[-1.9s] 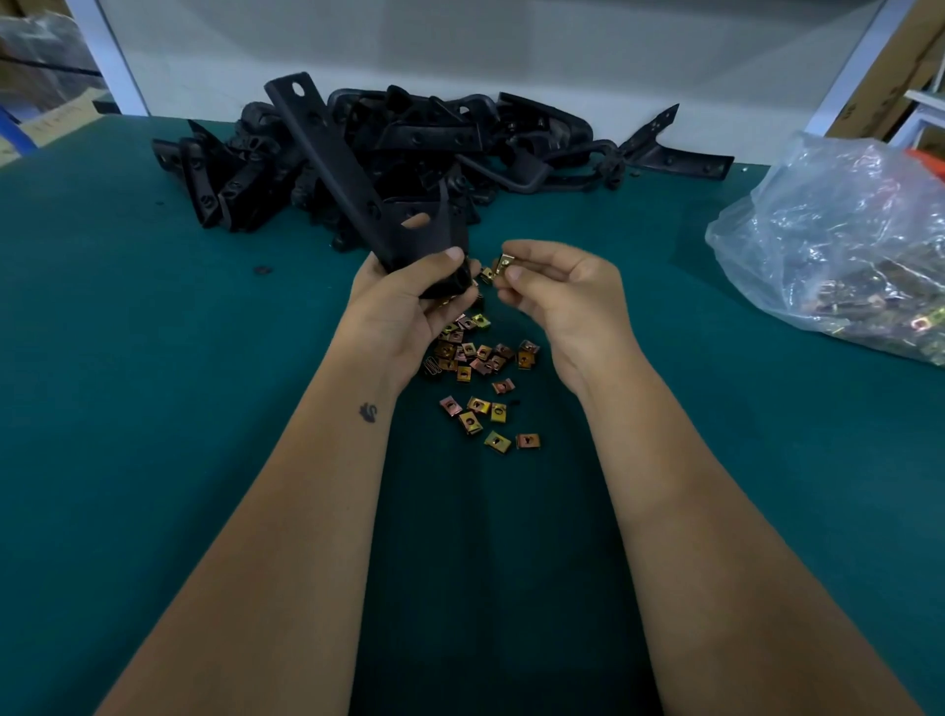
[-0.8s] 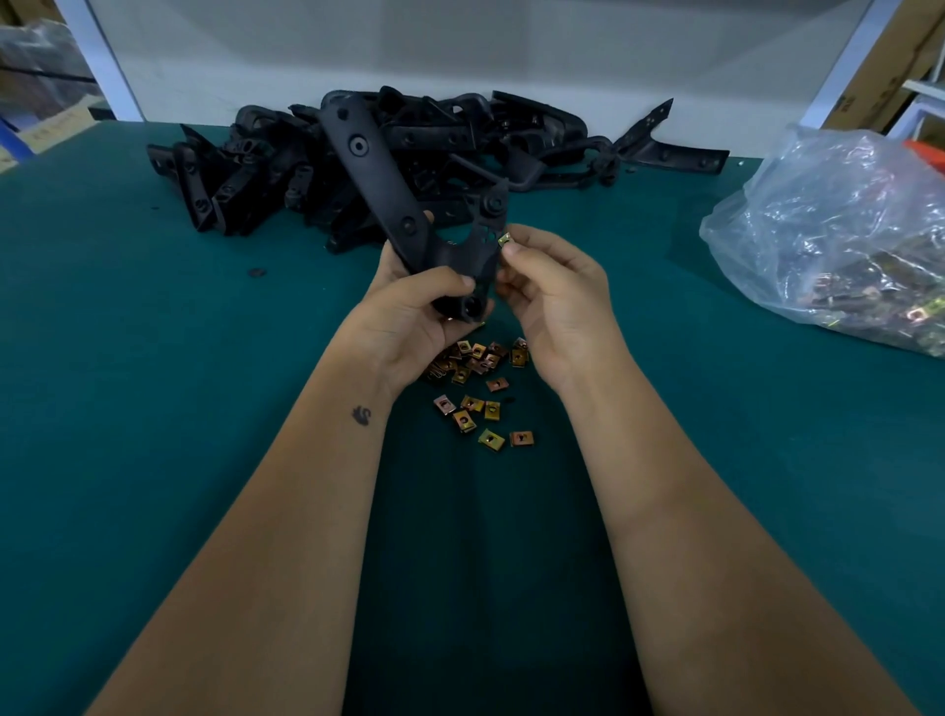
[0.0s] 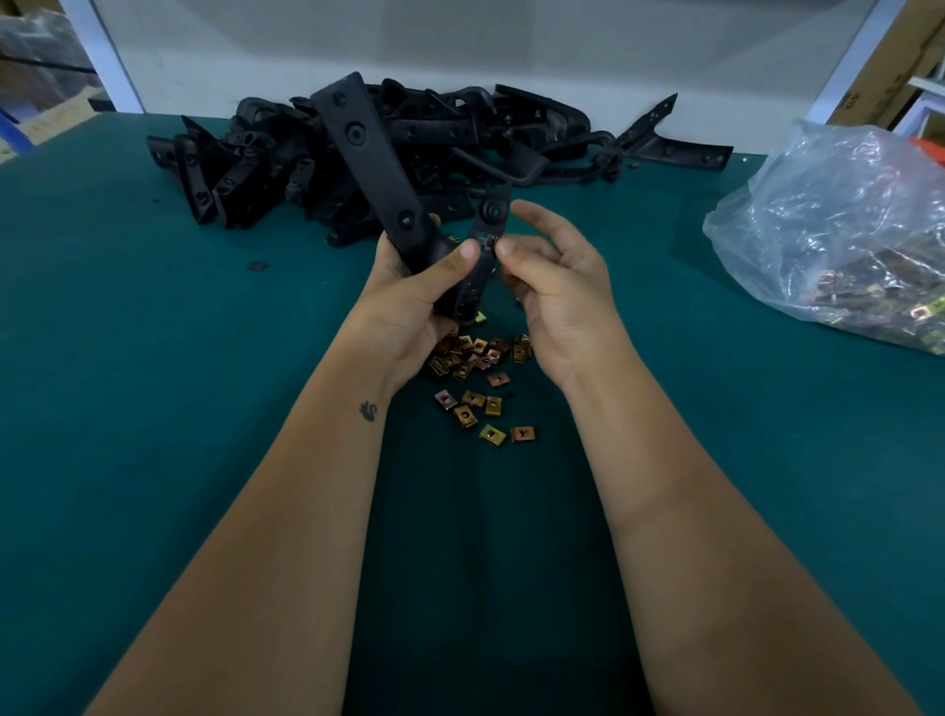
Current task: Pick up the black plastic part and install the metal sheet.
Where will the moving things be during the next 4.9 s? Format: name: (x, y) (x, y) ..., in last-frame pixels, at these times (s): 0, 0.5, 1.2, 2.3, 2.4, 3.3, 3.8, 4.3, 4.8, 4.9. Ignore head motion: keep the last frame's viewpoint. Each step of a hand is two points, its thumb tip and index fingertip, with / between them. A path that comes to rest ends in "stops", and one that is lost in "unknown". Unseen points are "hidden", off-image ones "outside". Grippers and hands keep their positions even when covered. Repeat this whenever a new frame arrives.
black angled plastic bracket: (406, 221) (409, 221) (356, 215) (366, 224) (367, 225) (381, 218) (390, 210) (404, 207) (402, 215) (402, 216)
small brass metal clip: (492, 244) (471, 232) (441, 215) (442, 209) (442, 205) (456, 199) (473, 202) (490, 208) stops
small brass metal clip: hidden hidden hidden (498, 241) (503, 239) (475, 251) (481, 258) hidden hidden hidden
left hand: (478, 245)/(449, 216) (482, 251)/(451, 211) (431, 226)/(407, 207) (435, 231)/(417, 213) (436, 233)/(422, 217) (449, 252)/(443, 218) (465, 253)/(443, 207) (480, 259)/(456, 207) stops
right hand: (493, 249)/(506, 213) (484, 246)/(502, 202) (510, 266)/(500, 258) (499, 260)/(504, 236) (499, 257)/(504, 233) (482, 261)/(477, 249) (481, 262)/(480, 258) (477, 265)/(471, 259) (487, 254)/(477, 216) (489, 253)/(484, 214)

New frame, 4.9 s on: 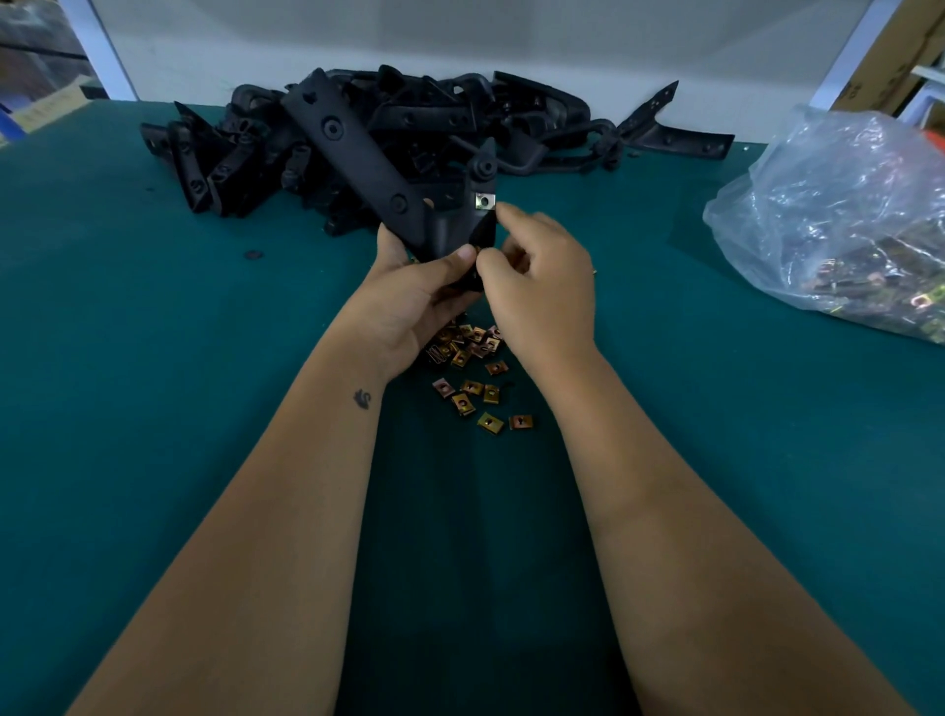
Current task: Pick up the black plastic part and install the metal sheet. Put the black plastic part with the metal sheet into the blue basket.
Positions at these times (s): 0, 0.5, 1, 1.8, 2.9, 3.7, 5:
black angled plastic bracket: (399, 202) (386, 199) (378, 198) (375, 209) outside outside hidden
small brass metal clip: (484, 201) (467, 180) (458, 176) (467, 173) hidden outside hidden
left hand: (475, 251)/(449, 199) (456, 231)/(444, 206) (452, 230)/(435, 203) (448, 226)/(434, 201) outside outside (447, 267)/(483, 269)
right hand: (487, 241)/(482, 201) (499, 257)/(472, 256) (480, 262)/(467, 247) (456, 274)/(472, 242) outside unknown

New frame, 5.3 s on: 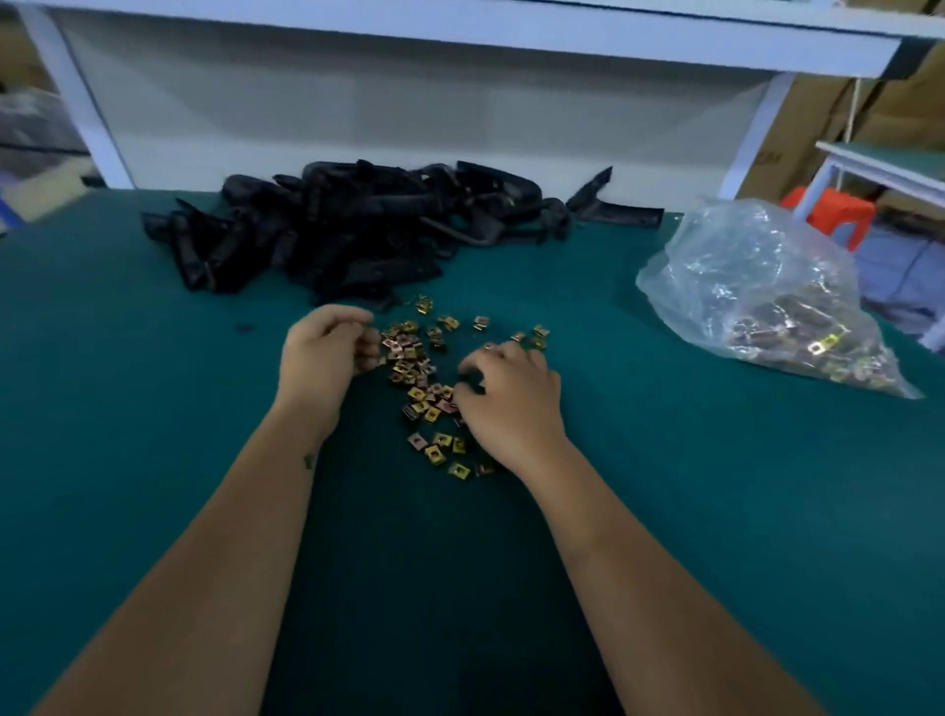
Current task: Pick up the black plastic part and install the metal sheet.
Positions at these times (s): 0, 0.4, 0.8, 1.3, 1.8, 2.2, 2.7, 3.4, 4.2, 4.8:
black angled plastic bracket: (384, 273) (384, 273) (373, 275) (318, 272) (286, 301) (318, 298) (315, 299) (309, 302) (306, 303) (340, 292)
left hand: (349, 326)/(369, 324) (385, 316)/(380, 301) (352, 312)/(336, 294) (327, 313)/(314, 296) (349, 327)/(340, 306) (376, 328)/(374, 306) (370, 306)/(370, 300) (366, 306)/(364, 304) (363, 305)/(360, 302) (399, 296)/(395, 294)
right hand: (457, 379)/(456, 370) (469, 339)/(473, 348) (476, 342)/(469, 346) (459, 333)/(462, 290) (470, 336)/(449, 313) (425, 366)/(423, 362) (419, 365)/(427, 372) (419, 391)/(391, 382) (437, 384)/(430, 383) (452, 332)/(450, 312)

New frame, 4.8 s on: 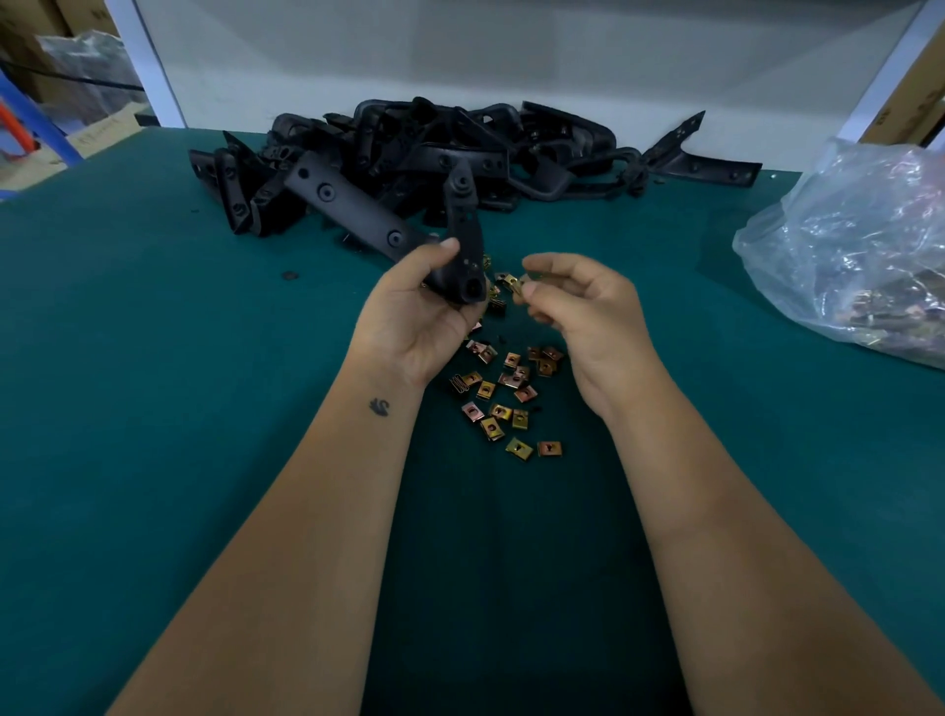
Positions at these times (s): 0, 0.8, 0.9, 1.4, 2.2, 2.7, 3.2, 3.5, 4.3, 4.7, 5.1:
black angled plastic bracket: (396, 238) (446, 234) (447, 236) (454, 234) (457, 237) (465, 240) (436, 236) (434, 233) (427, 231) (459, 220) outside
small brass metal clip: (521, 283) (535, 257) (533, 259) hidden hidden hidden (512, 242) (514, 245) (507, 246) (556, 209) outside
left hand: (462, 245)/(458, 242) (504, 262)/(497, 243) (505, 262)/(497, 243) (514, 262)/(505, 243) (518, 274)/(504, 254) (524, 278)/(512, 252) (491, 249)/(493, 243) (492, 256)/(493, 251) (484, 257)/(481, 251) (491, 232)/(511, 226) (794, 303)/(808, 281)
right hand: (520, 291)/(521, 266) (538, 255)/(535, 265) (537, 256)/(534, 266) (528, 262)/(524, 258) (529, 269)/(524, 266) (524, 269)/(521, 275) (523, 256)/(517, 254) (516, 271)/(506, 254) (498, 279)/(499, 248) (529, 286)/(544, 280) (936, 411)/(942, 423)

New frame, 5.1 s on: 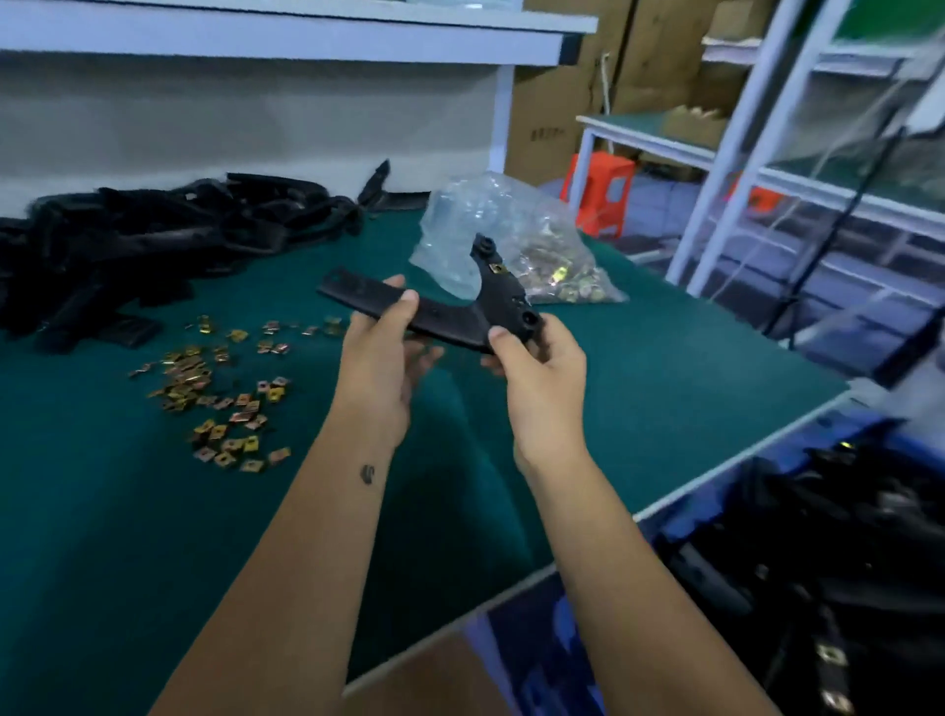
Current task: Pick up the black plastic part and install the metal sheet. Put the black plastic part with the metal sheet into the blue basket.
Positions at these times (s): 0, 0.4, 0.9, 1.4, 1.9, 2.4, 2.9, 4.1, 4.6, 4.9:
black angled plastic bracket: (450, 320) (881, 463) outside outside outside hidden hidden hidden hidden hidden
black angled plastic bracket: hidden hidden hidden hidden hidden (98, 300) (98, 300) (126, 274) (129, 286) (183, 313)
small brass metal clip: (496, 267) outside outside outside outside hidden hidden hidden hidden hidden
left hand: (408, 294)/(408, 279) (741, 416)/(763, 408) (862, 678)/(921, 694) (888, 686)/(918, 697) (609, 417)/(649, 416) (162, 398)/(198, 381) (144, 333)/(114, 291) (146, 349)/(153, 335) (86, 332)/(87, 342) (95, 347)/(66, 370)
right hand: (493, 335)/(496, 341) (894, 464)/(912, 478) outside outside (636, 387)/(637, 351) (278, 368)/(288, 327) (267, 357)/(261, 348) (286, 335)/(272, 314) (260, 339)/(245, 309) (246, 301)/(272, 253)

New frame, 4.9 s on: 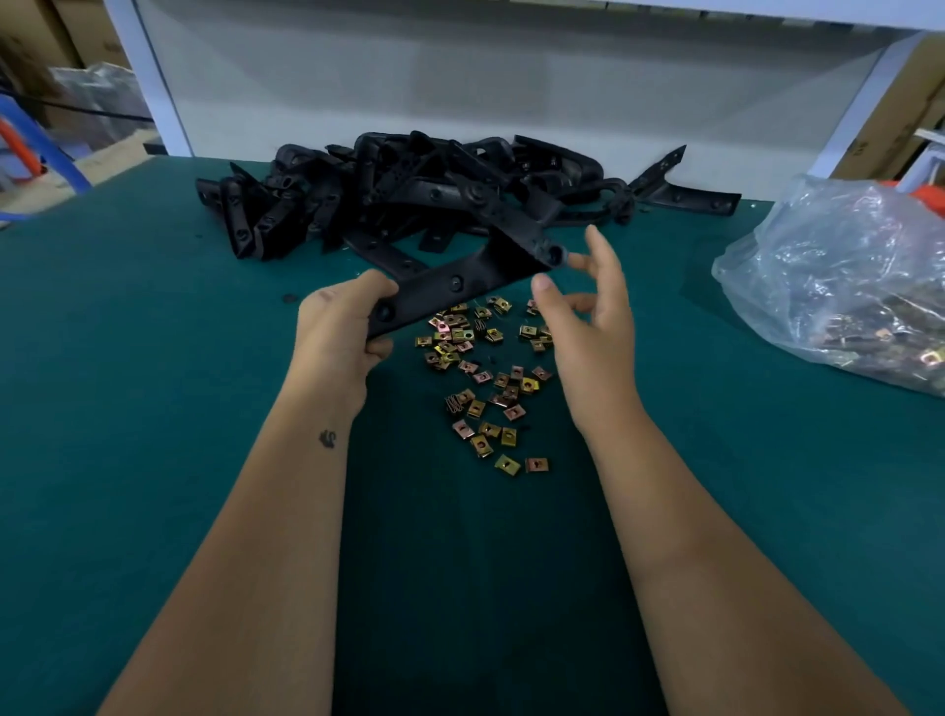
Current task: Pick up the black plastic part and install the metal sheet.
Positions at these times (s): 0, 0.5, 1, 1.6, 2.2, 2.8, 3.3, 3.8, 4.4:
black angled plastic bracket: (472, 272) (409, 263) (381, 269) (405, 276) (422, 278) (428, 281) (436, 277) stops
left hand: (389, 284)/(364, 299) (454, 273)/(468, 268) (420, 294)/(421, 271) (447, 288)/(451, 284) (474, 277)/(462, 278) (482, 282)/(472, 277) (492, 283)/(478, 277) (492, 282)/(475, 278) (496, 296)/(472, 281)
right hand: (541, 276)/(580, 228) (492, 284)/(487, 287) (466, 369)/(473, 366) (512, 299)/(510, 287) (511, 302)/(524, 285) (518, 293)/(522, 264) (525, 290)/(539, 268) (519, 291)/(533, 277) (507, 299)/(525, 292)

